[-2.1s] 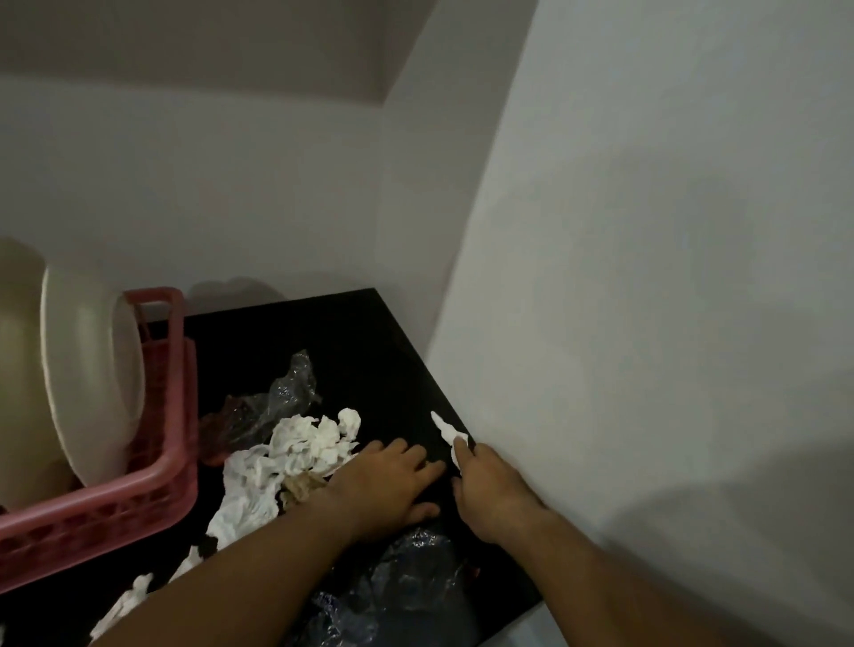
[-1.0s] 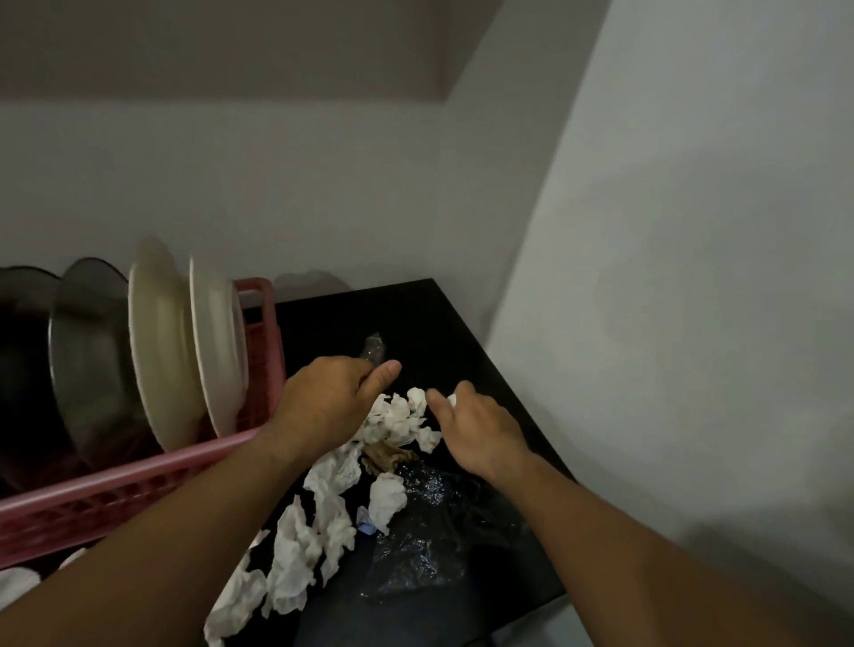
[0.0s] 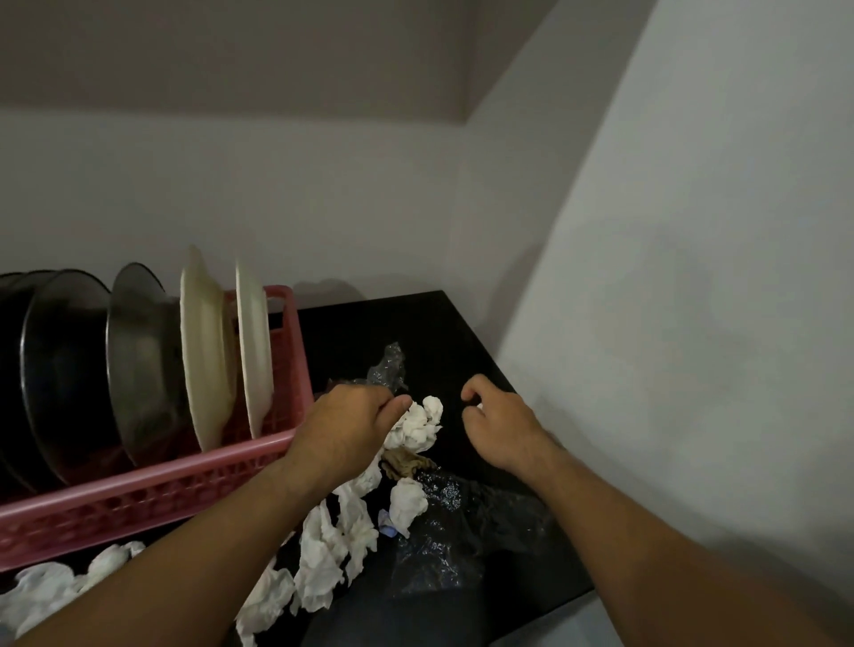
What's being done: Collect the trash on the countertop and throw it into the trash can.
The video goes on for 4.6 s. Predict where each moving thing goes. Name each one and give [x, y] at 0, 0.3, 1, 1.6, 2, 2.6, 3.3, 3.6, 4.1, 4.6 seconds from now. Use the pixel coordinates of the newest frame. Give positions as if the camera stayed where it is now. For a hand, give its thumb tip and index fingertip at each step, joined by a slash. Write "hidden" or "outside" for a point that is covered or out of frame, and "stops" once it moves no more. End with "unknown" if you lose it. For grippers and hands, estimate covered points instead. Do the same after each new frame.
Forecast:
left hand: [409, 392]/[388, 423] [383, 420]/[353, 459] outside outside outside outside outside outside outside [431, 467]/[421, 471]
right hand: [469, 408]/[464, 407] [439, 428]/[436, 441] outside outside outside outside outside outside outside [484, 496]/[483, 478]

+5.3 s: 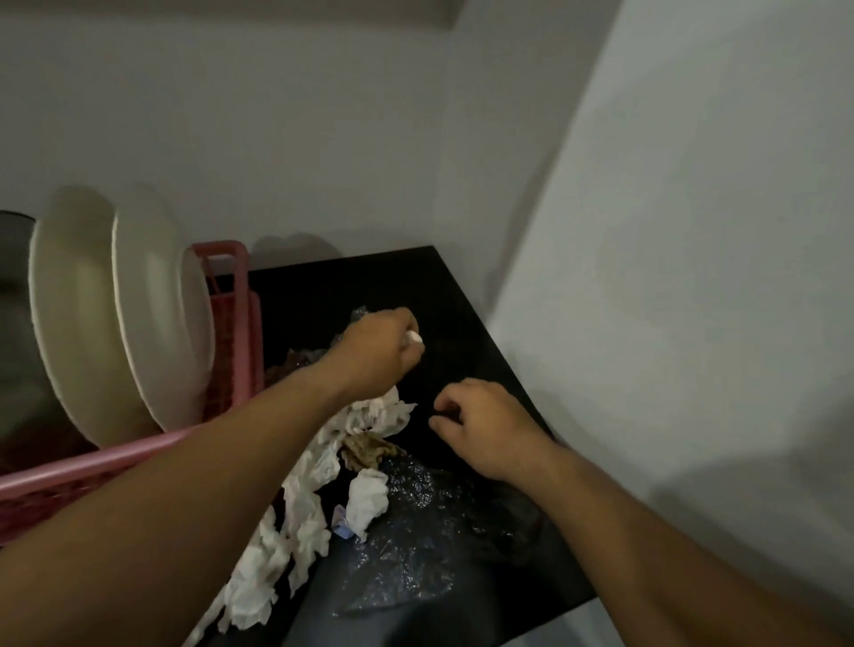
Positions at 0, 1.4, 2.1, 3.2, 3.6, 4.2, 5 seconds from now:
crumpled white tissue: [412, 339] hidden [352, 353] hidden hidden hidden hidden
small white tissue: [390, 416] [448, 410] [446, 373] outside hidden hidden outside
left hand: [421, 341]/[419, 337] [368, 387]/[360, 369] [362, 354]/[376, 354] outside outside outside outside
right hand: [427, 415]/[431, 402] [441, 442]/[451, 394] [460, 372]/[444, 393] outside outside outside outside

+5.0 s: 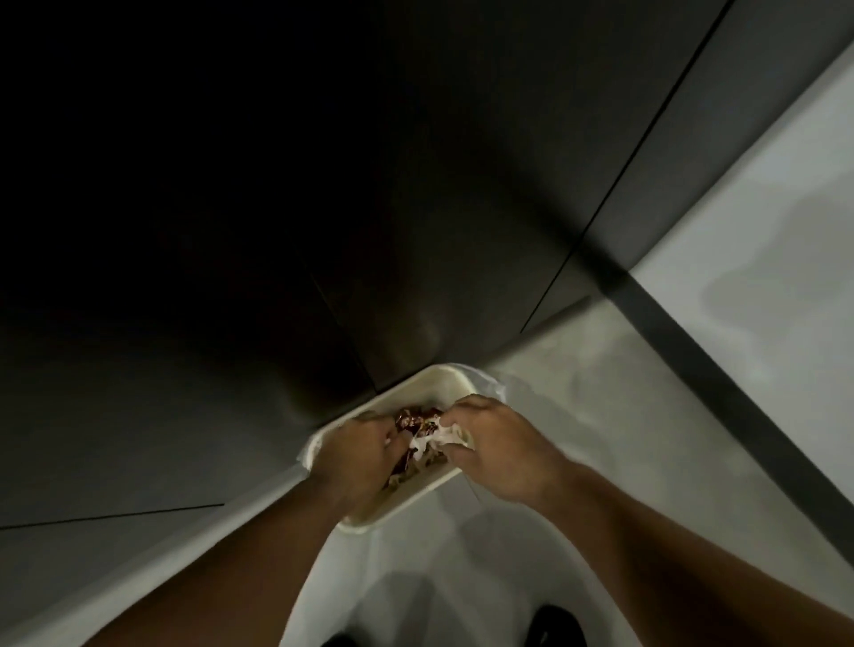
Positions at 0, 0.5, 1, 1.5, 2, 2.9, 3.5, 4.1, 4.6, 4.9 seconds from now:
left hand: [405, 433]/[395, 442] [437, 347]/[441, 383] unknown
right hand: [444, 441]/[435, 418] [570, 337]/[550, 308] unknown

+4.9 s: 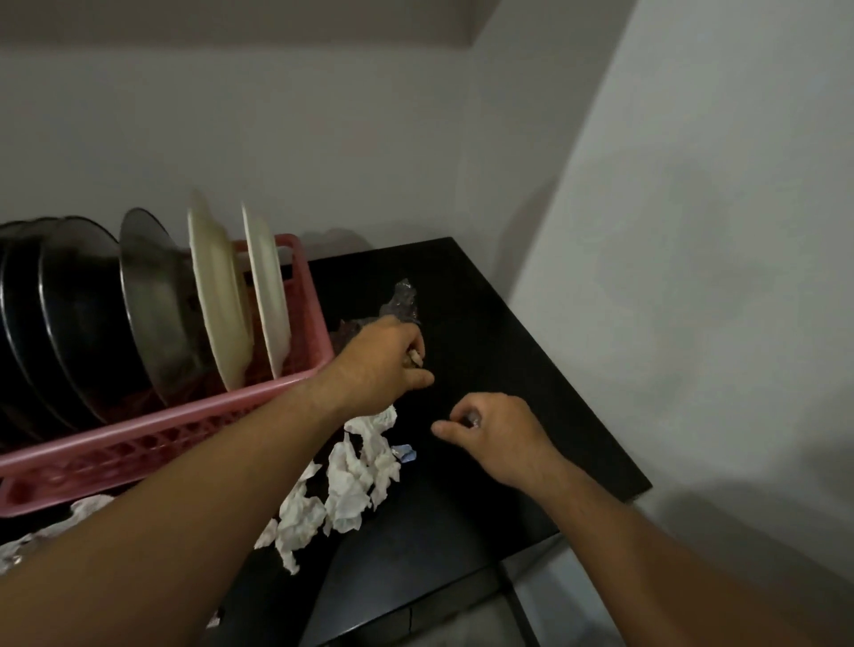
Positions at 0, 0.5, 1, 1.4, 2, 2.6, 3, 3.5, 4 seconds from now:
clear plastic bag: [472, 419] [470, 429] [468, 438] [480, 397] hidden hidden hidden hidden hidden
small blue wrapper: [403, 454] [422, 440] hidden hidden hidden hidden hidden hidden hidden
long crumpled white tissue: [373, 387] [373, 387] [370, 375] [408, 350] [368, 363] [267, 488] outside outside hidden
left hand: [435, 371]/[426, 356] [354, 399]/[383, 383] [387, 401]/[385, 398] [405, 318]/[410, 332] [350, 360]/[346, 358] [264, 453]/[255, 512] outside outside outside
right hand: [435, 422]/[444, 417] [408, 438]/[415, 449] [461, 438]/[448, 436] [449, 397]/[463, 403] [395, 378]/[428, 432] [380, 510]/[367, 520] outside outside outside

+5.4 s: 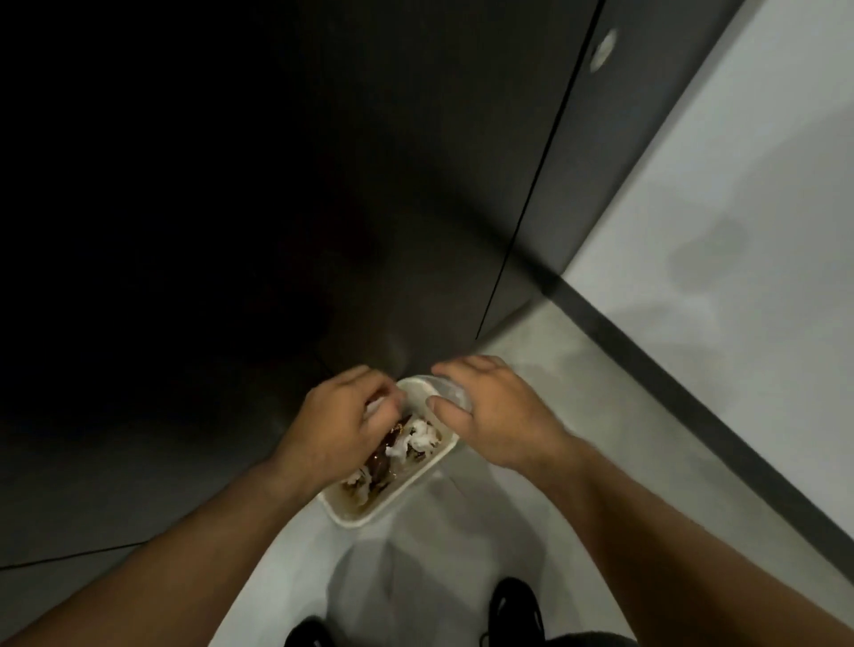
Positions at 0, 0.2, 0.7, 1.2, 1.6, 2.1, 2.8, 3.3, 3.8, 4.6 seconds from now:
left hand: [400, 397]/[398, 402] [480, 282]/[476, 304] unknown
right hand: [428, 394]/[427, 360] [509, 271]/[500, 218] unknown

